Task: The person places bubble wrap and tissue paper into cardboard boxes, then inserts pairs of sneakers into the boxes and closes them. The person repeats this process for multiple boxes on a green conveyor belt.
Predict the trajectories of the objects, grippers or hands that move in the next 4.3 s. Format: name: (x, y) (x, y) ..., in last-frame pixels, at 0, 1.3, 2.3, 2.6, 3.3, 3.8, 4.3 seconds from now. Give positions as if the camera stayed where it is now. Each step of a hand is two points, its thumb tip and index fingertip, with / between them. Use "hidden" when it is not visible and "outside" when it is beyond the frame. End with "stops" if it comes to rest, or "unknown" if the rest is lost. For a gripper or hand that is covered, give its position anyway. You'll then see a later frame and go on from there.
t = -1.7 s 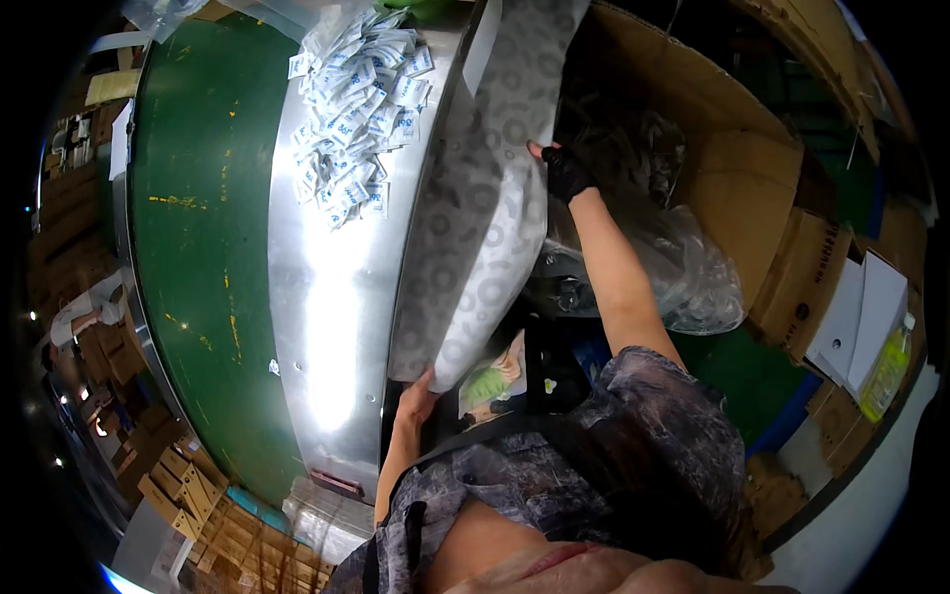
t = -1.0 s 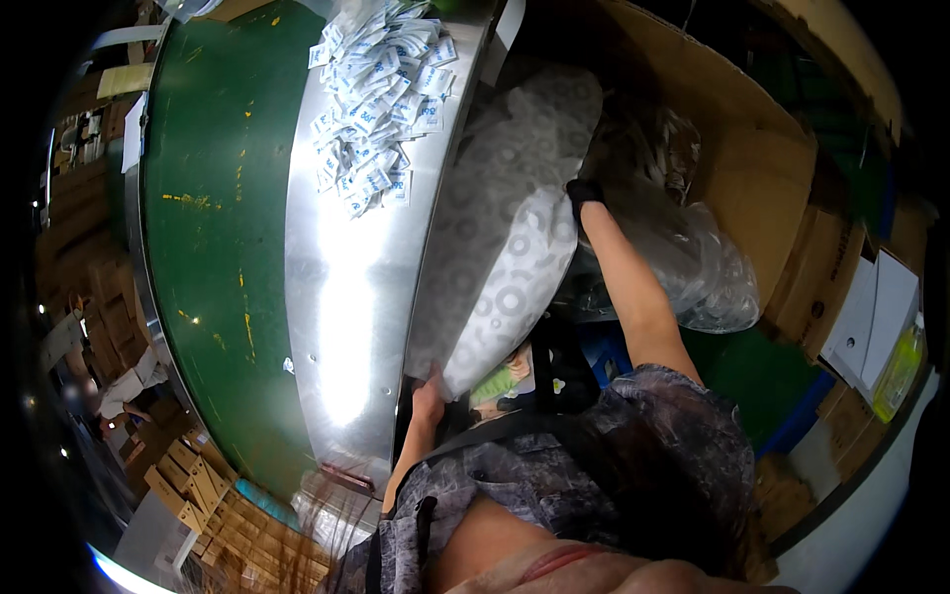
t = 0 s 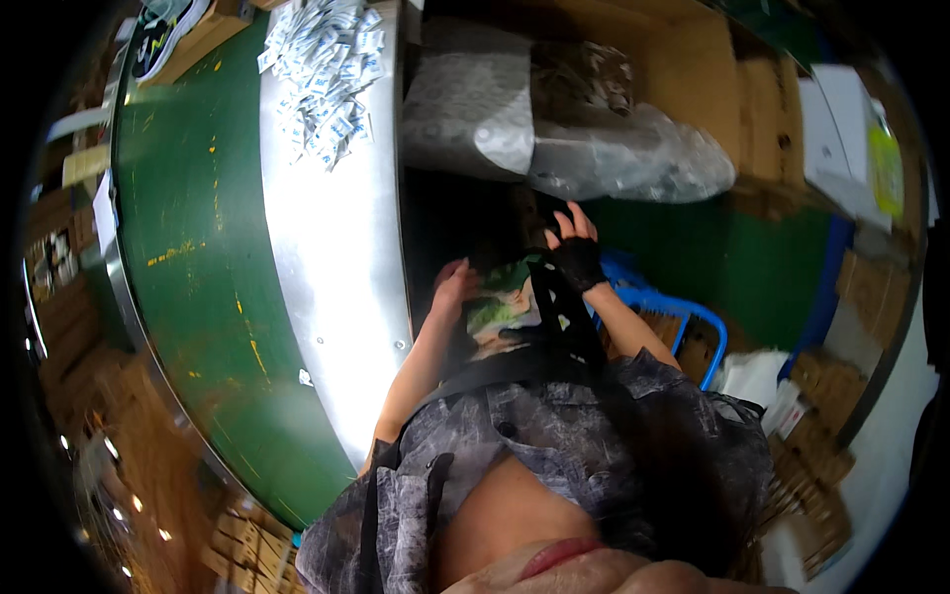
blue chair with wooden slat seat: (661, 330) (633, 356) (680, 384) (689, 400) stops
small white desiccant packet: hidden hidden hidden (657, 295) (657, 295) (618, 293) hidden
left hand: (467, 260)/(465, 262) (456, 260)/(450, 254) (686, 183)/(671, 186) (734, 216)/(722, 206) (741, 240)/(746, 226) (738, 195)/(751, 193) (757, 240)/(750, 225)
right hand: (550, 235)/(558, 214) (657, 396)/(653, 401) (676, 365)/(670, 367) (731, 326)/(733, 323) (658, 278)/(652, 278) (610, 288)/(607, 294) (748, 271)/(745, 273)

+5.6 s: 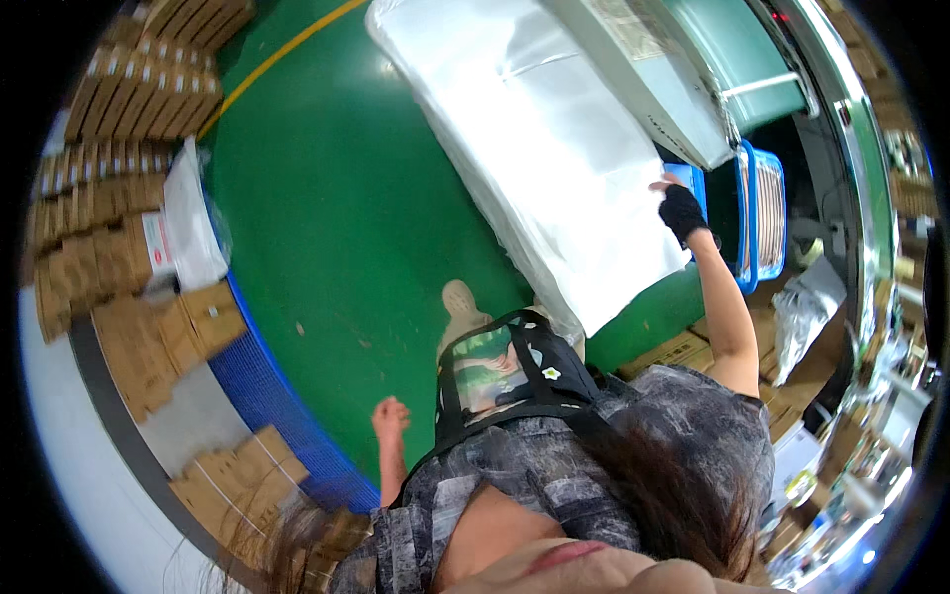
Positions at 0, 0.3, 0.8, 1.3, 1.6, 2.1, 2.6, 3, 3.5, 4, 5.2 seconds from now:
tied bundle of white paper sheets: (527, 134) (527, 134) (527, 134) (527, 134) (502, 124) (503, 123) (481, 91) (497, 109) (518, 58) (518, 58) hidden
white plastic tie string: (512, 74) (512, 74) (512, 74) (512, 74) (503, 62) (514, 65) (485, 63) (485, 63) hidden hidden hidden
left hand: (392, 399)/(398, 401) (409, 258)/(398, 244) (482, 140)/(473, 117) (435, 86)/(410, 93) (422, 69)/(410, 88) (417, 56)/(429, 72) (390, 13)/(394, 16) (385, 37)/(392, 39) (320, 184)/(327, 194) (307, 270)/(317, 274) (211, 220)/(199, 230)
right hand: (666, 201)/(656, 188) (674, 300)/(690, 298) (652, 279)/(669, 271) (513, 102)/(515, 105) (501, 58)/(493, 66) (506, 65)/(499, 73) (504, 96)/(528, 97) (520, 116)/(539, 102) (560, 113)/(566, 94) (365, 88)/(362, 87) (197, 161)/(200, 157)

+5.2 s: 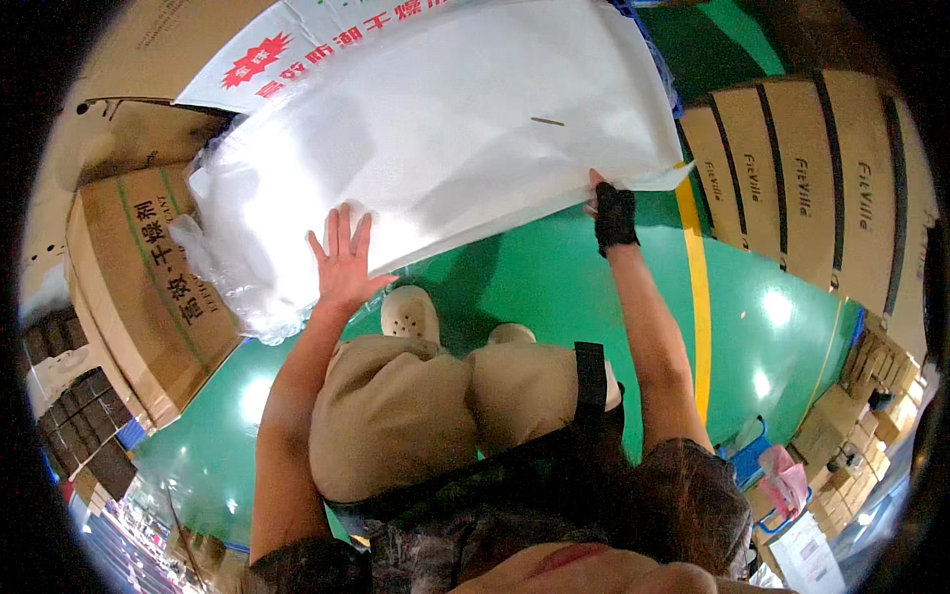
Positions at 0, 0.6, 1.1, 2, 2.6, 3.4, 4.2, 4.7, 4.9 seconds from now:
loose stack of white tissue paper: (438, 148) (434, 155) (414, 162) (413, 184) (396, 191) (382, 169) (475, 151) (439, 157) (406, 180)
clear plastic bag with marker writing: (223, 275) (223, 275) (223, 275) (223, 275) (223, 275) (371, 280) (231, 286) (224, 260) (233, 295)
left hand: (392, 278)/(366, 219) (360, 273)/(355, 242) (365, 296)/(380, 308) (307, 277)/(321, 277) (301, 308)/(314, 290) (225, 255)/(236, 247) (226, 288)/(227, 283) (280, 265)/(239, 268) (272, 271)/(228, 285)
right hand: (593, 172)/(599, 187) (607, 165)/(603, 173) (617, 169)/(591, 164) (630, 166)/(619, 170) (592, 168)/(581, 177) (623, 130)/(618, 120) (592, 181)/(584, 172) (630, 171)/(609, 159) (631, 170)/(608, 158)

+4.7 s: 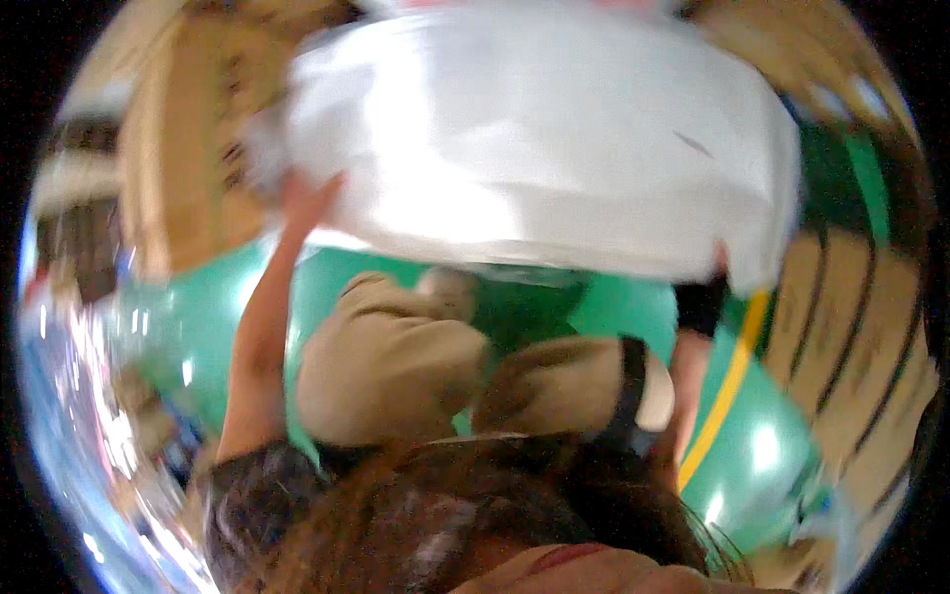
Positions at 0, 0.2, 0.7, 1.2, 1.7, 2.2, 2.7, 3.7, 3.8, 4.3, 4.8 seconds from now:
loose stack of white tissue paper: (534, 148) (491, 156) (503, 157) (495, 181) (485, 171) (320, 351) outside outside outside outside outside
clear plastic bag with marker writing: (279, 156) (272, 193) (286, 212) (288, 234) (288, 234) (93, 355) outside outside outside outside outside
crumpled clear plastic wrap: hidden hidden hidden hidden hidden hidden hidden hidden hidden (164, 556) outside
left hand: (331, 184)/(290, 169) (320, 186)/(272, 181) (304, 259)/(299, 269) (315, 224)/(332, 215) (326, 216)/(335, 208) (115, 356)/(135, 315) outside outside outside outside outside
right hand: (714, 249)/(698, 228) (716, 248)/(697, 226) (720, 244)/(705, 228) (725, 244)/(709, 225) (720, 242)/(703, 223) (812, 380)/(792, 333) outside (117, 489)/(127, 476) (120, 493)/(130, 482) (164, 548)/(173, 544) outside

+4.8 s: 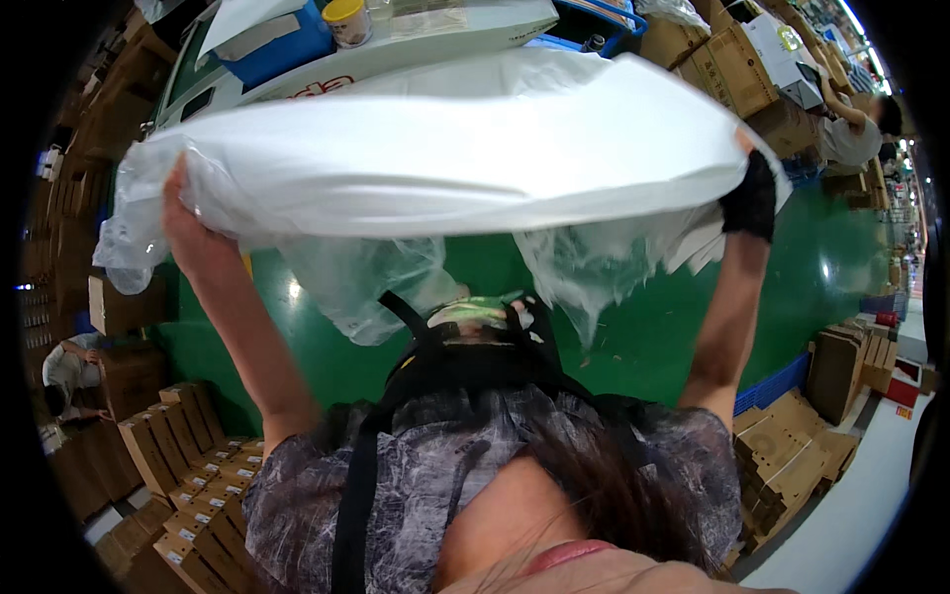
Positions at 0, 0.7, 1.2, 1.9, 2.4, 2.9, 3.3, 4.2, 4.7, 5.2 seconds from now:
loose stack of white tissue paper: (468, 160) outside (482, 99) (436, 124) (445, 98) (416, 107) (412, 106) (481, 94) (474, 93) (470, 96)
clear plastic bag with marker writing: (200, 215) outside (300, 138) (288, 184) (318, 147) (332, 139) (353, 138) (289, 249) (292, 200) (292, 200)
crumpled clear plastic wrap: (594, 275) (806, 70) (670, 103) (636, 142) (564, 145) stops
white plastic tie string: (390, 148) (390, 148) (390, 148) (390, 148) (390, 148) (390, 148) (390, 148) (390, 148) (383, 144) (336, 123)
left hand: (173, 173)/(189, 152) outside (302, 123)/(305, 131) (335, 178)/(336, 179) (402, 145)/(391, 131) (416, 130)/(405, 121) (432, 126)/(417, 118) (298, 253)/(267, 277) (387, 160)/(385, 157) (330, 125)/(333, 127)
right hand: (749, 139)/(734, 131) outside (600, 126)/(597, 130) (579, 134)/(581, 139) (443, 128)/(444, 97) (400, 72)/(402, 77) (394, 81)/(399, 78) (521, 45)/(531, 48) (519, 56)/(529, 58) (510, 60)/(518, 59)

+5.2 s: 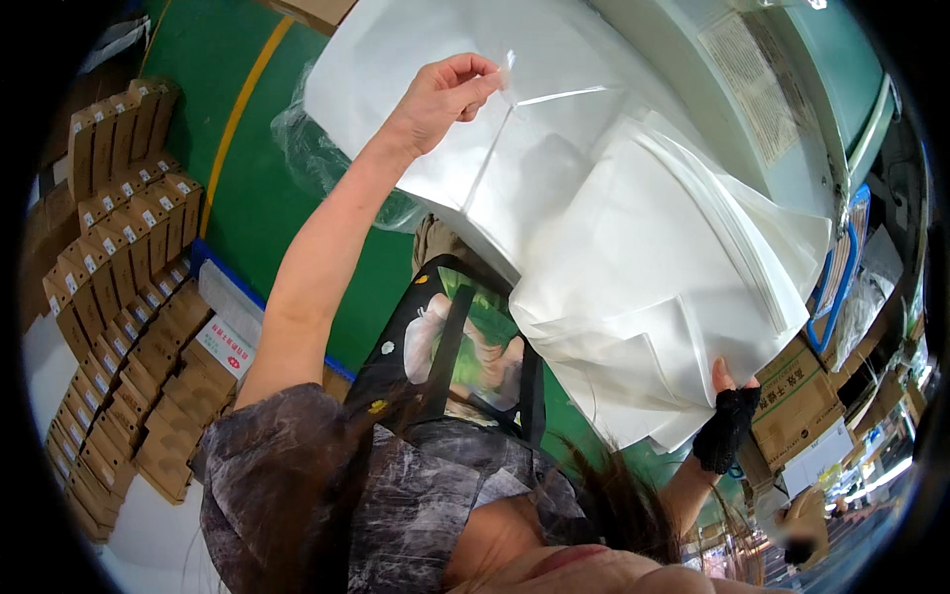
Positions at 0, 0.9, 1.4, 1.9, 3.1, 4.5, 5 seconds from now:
loose stack of white tissue paper: (661, 282) (657, 275) (658, 278) (577, 199) (479, 126) (570, 223) (633, 272)
white plastic tie string: (509, 92) (444, 65) (509, 167) (356, 164) hidden hidden hidden
left hand: (499, 81)/(500, 86) (340, 25)/(366, 13) (516, 170)/(507, 172) (367, 119)/(389, 121) (426, 171)/(425, 153) (411, 174)/(400, 192) (516, 253)/(547, 187)
right hand: (718, 362)/(726, 352) (727, 343)/(722, 341) (702, 337)/(705, 328) (558, 193)/(560, 195) (419, 33)/(456, 26) (604, 377)/(592, 385) (616, 353)/(605, 359)

